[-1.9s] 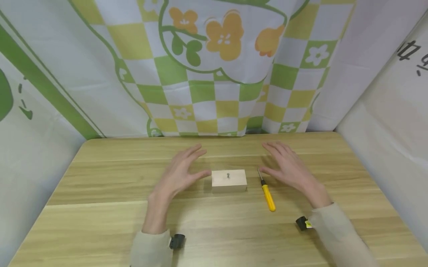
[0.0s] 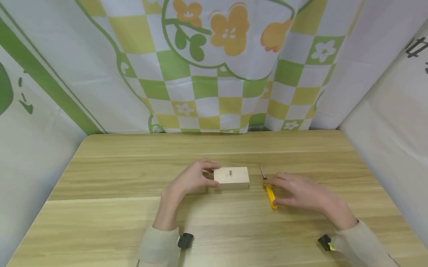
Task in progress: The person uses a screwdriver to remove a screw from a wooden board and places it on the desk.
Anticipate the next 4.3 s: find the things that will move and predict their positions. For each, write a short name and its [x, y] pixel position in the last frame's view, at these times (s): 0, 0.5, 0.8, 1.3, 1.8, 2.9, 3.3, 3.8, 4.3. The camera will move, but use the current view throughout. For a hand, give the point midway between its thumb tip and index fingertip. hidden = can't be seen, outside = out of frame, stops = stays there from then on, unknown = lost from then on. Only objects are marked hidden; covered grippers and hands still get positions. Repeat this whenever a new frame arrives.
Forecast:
yellow-handled screwdriver: [268, 189] [269, 189] [269, 190] [269, 190] [273, 185] [257, 164] [245, 158] [234, 156] [232, 155]
right hand: [260, 192] [261, 198] [262, 200] [262, 201] [263, 187] [249, 160] [234, 155] [223, 153] [221, 150]

